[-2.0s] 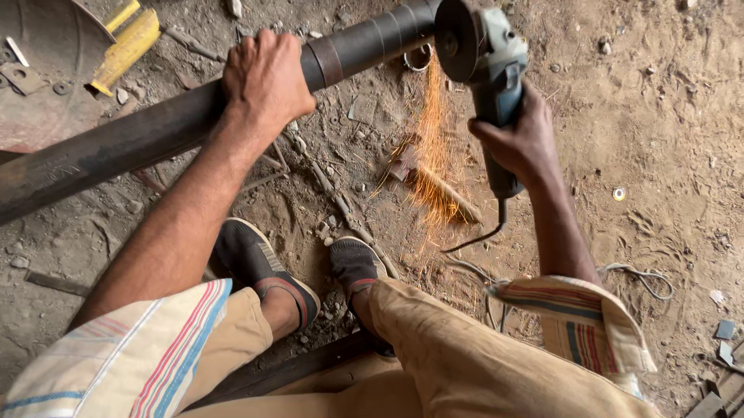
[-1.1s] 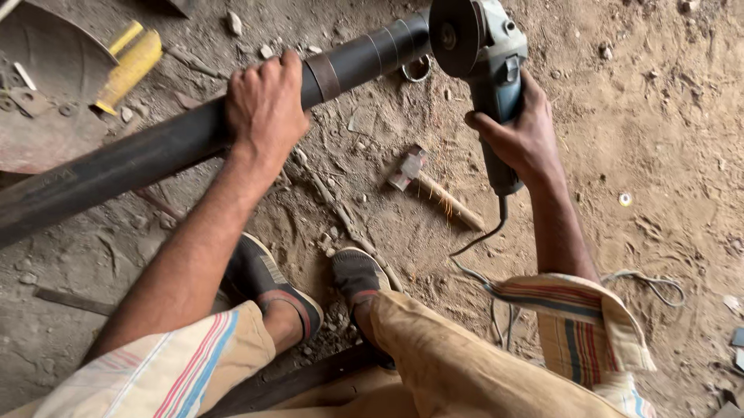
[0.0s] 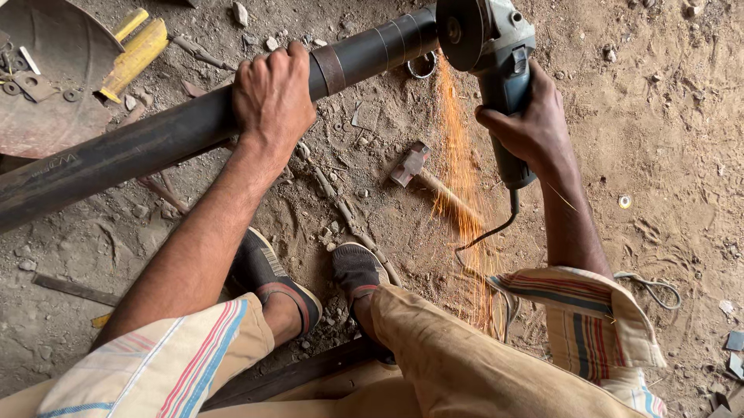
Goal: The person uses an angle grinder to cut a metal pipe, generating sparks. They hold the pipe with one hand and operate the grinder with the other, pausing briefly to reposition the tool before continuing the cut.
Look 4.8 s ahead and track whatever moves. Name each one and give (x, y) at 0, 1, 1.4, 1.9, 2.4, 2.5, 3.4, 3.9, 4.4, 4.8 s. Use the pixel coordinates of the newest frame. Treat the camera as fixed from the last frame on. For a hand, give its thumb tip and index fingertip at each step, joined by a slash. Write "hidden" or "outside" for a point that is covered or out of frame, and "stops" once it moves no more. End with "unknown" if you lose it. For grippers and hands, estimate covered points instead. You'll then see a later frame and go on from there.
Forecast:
left hand: (296, 89)/(287, 44) (297, 85)/(291, 41) (299, 90)/(293, 40) (298, 90)/(291, 50) (305, 104)/(291, 51) (309, 105)/(290, 47) (311, 106)/(288, 48) (314, 107)/(291, 45) (319, 105)/(299, 45) (319, 100)/(301, 35)
right hand: (482, 114)/(508, 75) (483, 114)/(505, 76) (479, 118)/(500, 84) (473, 127)/(498, 94) (478, 125)/(501, 93) (479, 125)/(503, 91) (483, 113)/(507, 77) (485, 110)/(508, 75) (486, 112)/(505, 79) (486, 122)/(504, 95)

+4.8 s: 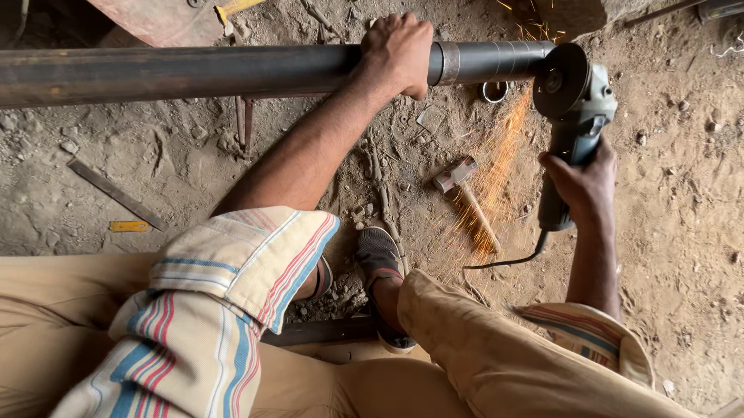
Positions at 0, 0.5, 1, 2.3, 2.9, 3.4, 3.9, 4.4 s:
angle grinder: (575, 132) (549, 196) (545, 184) (570, 126) (571, 127) (574, 129) stops
left hand: (407, 92)/(412, 32) (410, 101)/(402, 67) (387, 96)/(385, 59) (384, 85)/(385, 51) (384, 84)/(384, 52) (394, 89)/(400, 50) (396, 90)/(398, 45) (400, 99)/(395, 43)
right hand: (543, 160)/(564, 143) (548, 198)/(536, 204) (524, 191)/(536, 183) (541, 140)/(571, 124) (539, 141)/(571, 124) (543, 142)/(569, 125) (543, 148)/(567, 136) (545, 145)/(569, 134)

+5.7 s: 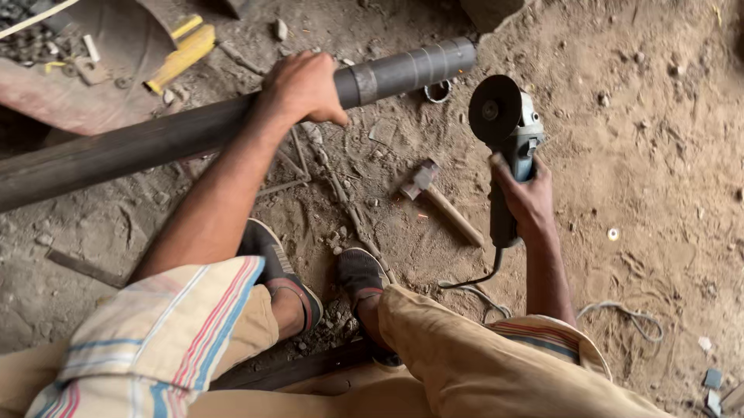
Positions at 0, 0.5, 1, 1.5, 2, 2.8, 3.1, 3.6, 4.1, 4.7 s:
angle grinder: (511, 157) (497, 182) (523, 182) (515, 151) (510, 154) stops
wooden-handled hammer: (442, 201) (442, 201) (442, 201) (442, 201) (442, 201) (433, 196) (493, 151) (623, 66) (455, 217) (431, 197)
left hand: (332, 121)/(320, 86) (327, 122)/(311, 90) (327, 121)/(313, 86) (329, 121)/(312, 90) (325, 120)/(310, 87) (330, 121)/(318, 83) (333, 122)/(320, 85) (334, 121)/(318, 85) (327, 116)/(316, 79) (320, 107)/(315, 70)
right hand: (506, 159)/(505, 164) (507, 182)/(496, 189) (506, 191)/(504, 184) (495, 169)/(514, 155) (498, 169)/(522, 164) (435, 209)/(444, 206) (480, 175)/(477, 179) (581, 103)/(570, 93) (451, 221)/(449, 233) (420, 213)/(427, 219)

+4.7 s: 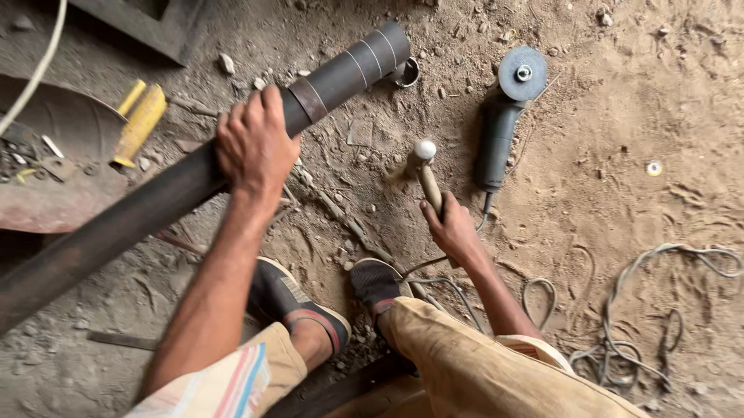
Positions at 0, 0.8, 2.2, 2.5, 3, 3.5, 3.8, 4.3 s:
long dark metal pipe: (192, 180) (173, 188) (201, 171) (186, 182) (178, 185) (173, 190) stops
wooden-handled hammer: (430, 186) (398, 196) (394, 196) (395, 194) stops
left hand: (286, 129)/(266, 94) (296, 139)/(288, 125) (301, 140)/(288, 127) (299, 139)/(287, 127) (307, 136)/(287, 125) (307, 136)/(291, 120) stops
right hand: (423, 205)/(434, 207) (397, 222)/(414, 206) (394, 224)/(409, 207) (395, 223)/(408, 207) (396, 221)/(410, 206) stops

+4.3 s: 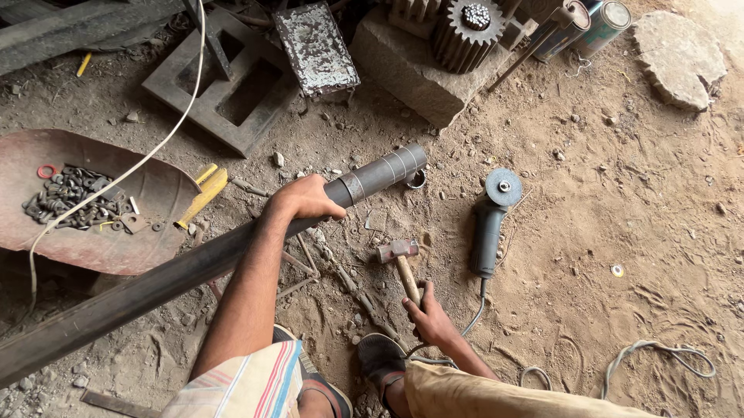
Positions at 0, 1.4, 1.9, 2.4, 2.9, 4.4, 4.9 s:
long dark metal pipe: (223, 252) (227, 251) (223, 253) (224, 254) (226, 250) (224, 254) (241, 242)
left hand: (340, 219)/(326, 203) (337, 219)/(324, 208) (337, 219)/(324, 206) (340, 219)/(326, 207) (341, 217)/(328, 207) (341, 217)/(325, 191) (326, 204)/(321, 169)

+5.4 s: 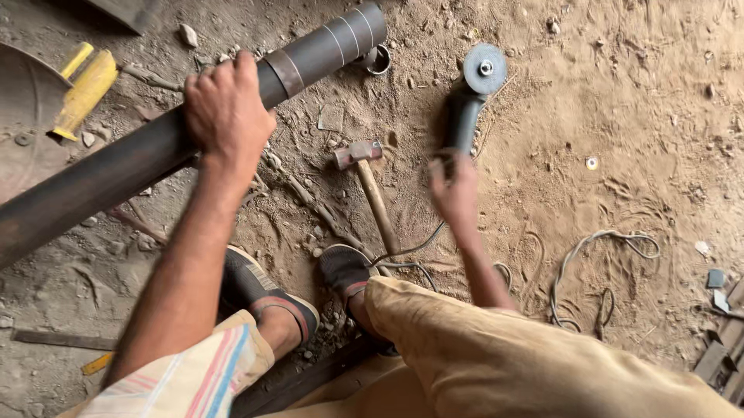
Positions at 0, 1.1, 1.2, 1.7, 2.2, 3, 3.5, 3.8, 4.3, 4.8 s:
long dark metal pipe: (169, 142) (148, 152) (151, 149) (157, 150) (163, 149) (152, 151) (174, 144) (166, 144) (159, 152) (152, 156)
angle grinder: (468, 109) (493, 113) (522, 108) (525, 118) (521, 110) (511, 126) (510, 129) (517, 125) (517, 127) (503, 118)
left hand: (267, 110)/(240, 52) (266, 123)/(244, 92) (264, 121)/(243, 90) (269, 121)/(245, 90) (263, 124)/(243, 92) (263, 125)/(243, 90) (261, 128)/(242, 100) (265, 125)/(247, 97) stops
right hand: (434, 166)/(442, 163) (474, 129)/(483, 129) (491, 136)/(501, 121) (535, 127)/(505, 115) (540, 118)/(494, 108) (541, 128)/(489, 127) (540, 132)/(492, 129) (547, 132)/(495, 131) (520, 130)/(505, 131) (481, 134)/(497, 125)

